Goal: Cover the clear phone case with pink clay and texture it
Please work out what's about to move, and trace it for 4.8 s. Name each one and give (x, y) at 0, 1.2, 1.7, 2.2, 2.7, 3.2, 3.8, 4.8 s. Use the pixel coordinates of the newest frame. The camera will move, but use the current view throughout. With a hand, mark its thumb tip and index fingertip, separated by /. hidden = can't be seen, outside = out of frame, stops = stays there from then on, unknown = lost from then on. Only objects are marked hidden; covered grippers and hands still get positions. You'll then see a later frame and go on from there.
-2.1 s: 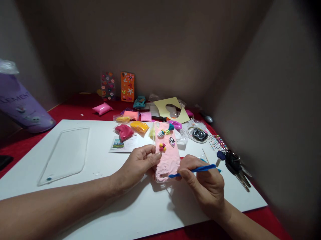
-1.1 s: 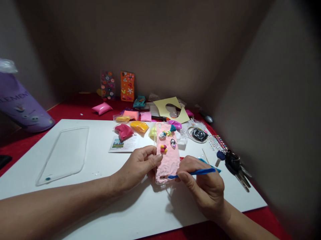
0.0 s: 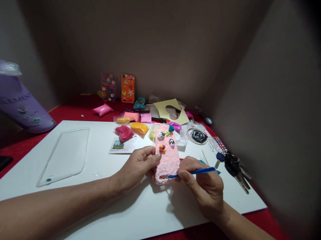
blue plastic sculpting tool: (193, 172) (193, 172) (194, 173) (192, 173) (198, 174) (211, 176) (206, 176) (197, 173)
right hand: (182, 174)/(181, 179) (182, 173)/(181, 179) (183, 173)/(182, 179) (181, 174)/(180, 180) (188, 173)/(183, 177) (201, 172)/(190, 171) (193, 173)/(186, 171) (184, 169)/(179, 169)

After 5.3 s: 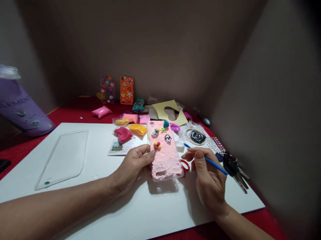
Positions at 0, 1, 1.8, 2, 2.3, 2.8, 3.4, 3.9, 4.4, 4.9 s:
phone case covered with pink clay and charms: (164, 150) (168, 154) (167, 153) (169, 150) (170, 150) (163, 149) (155, 146) stops
blue plastic sculpting tool: (206, 159) (200, 164) (202, 162) (203, 160) (203, 163) (199, 163) (183, 178) (172, 184) (179, 185) (183, 169)
left hand: (160, 151)/(160, 156) (162, 158)/(160, 162) (158, 151)/(159, 162) (161, 154)/(169, 158) (162, 156)/(175, 152) (154, 150)/(168, 145) (146, 147)/(157, 144) (147, 146)/(156, 142) (147, 145)/(157, 141) (147, 145)/(157, 140)
right hand: (198, 153)/(190, 152) (184, 155)/(182, 164) (185, 154)/(184, 164) (186, 152)/(184, 163) (187, 154)/(184, 162) (186, 152)/(180, 154) (174, 169)/(164, 159) (162, 185)/(150, 169) (174, 179)/(166, 169) (178, 165)/(174, 170)

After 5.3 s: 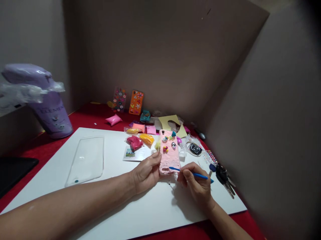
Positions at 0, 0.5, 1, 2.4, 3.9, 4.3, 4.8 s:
phone case covered with pink clay and charms: (170, 153) (169, 152) (169, 152) (178, 158) (177, 164) stops
blue plastic sculpting tool: (189, 172) (189, 171) (190, 171) (198, 165) (202, 170) (202, 165) (212, 167)
left hand: (164, 153)/(173, 151) (164, 154)/(171, 150) (164, 154)/(171, 150) (170, 159)/(174, 160) (169, 162)/(173, 159) (169, 162)/(174, 157) (170, 158)/(175, 155)
right hand: (184, 170)/(182, 175) (186, 167)/(184, 174) (186, 166)/(184, 173) (190, 160)/(188, 165) (195, 164)/(193, 159) (197, 165)/(196, 159) (206, 161)/(204, 156)

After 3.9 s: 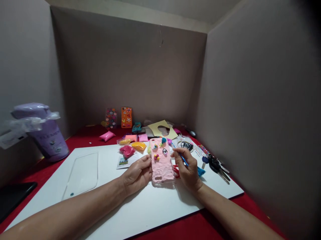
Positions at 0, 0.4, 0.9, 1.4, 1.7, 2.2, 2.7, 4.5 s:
phone case covered with pink clay and charms: (161, 159) (161, 160) (161, 159) (160, 153) (152, 145) (141, 145) (146, 163) (152, 161)
blue plastic sculpting tool: (183, 159) (181, 154) (190, 154) (185, 146) (179, 147) (176, 152) (173, 149) (166, 148)
left hand: (154, 159)/(157, 156) (154, 159)/(158, 154) (154, 155)/(159, 152) (154, 150)/(156, 147) (150, 144)/(148, 142) (138, 141)/(139, 141) (143, 154)/(146, 157) unknown
right hand: (176, 155)/(174, 152) (178, 155)/(176, 151) (185, 151)/(183, 146) (186, 150)/(181, 141) (180, 151)/(175, 146) (175, 152)/(172, 150) (173, 148)/(169, 146) (166, 158)/(161, 156)

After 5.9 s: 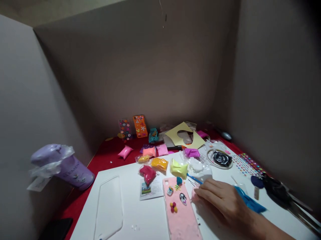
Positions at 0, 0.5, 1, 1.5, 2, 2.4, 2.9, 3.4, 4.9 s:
blue plastic sculpting tool: (200, 182) (200, 182) (201, 180) (203, 180) (206, 180) (207, 180) (204, 179) (205, 180) hidden
right hand: (202, 198)/(194, 195) (204, 197)/(195, 193) (207, 190)/(198, 186) (206, 190)/(199, 186) (213, 185)/(205, 180) (213, 186)/(206, 182) (212, 185)/(206, 181) (212, 185)/(206, 181) (204, 194)/(206, 197)

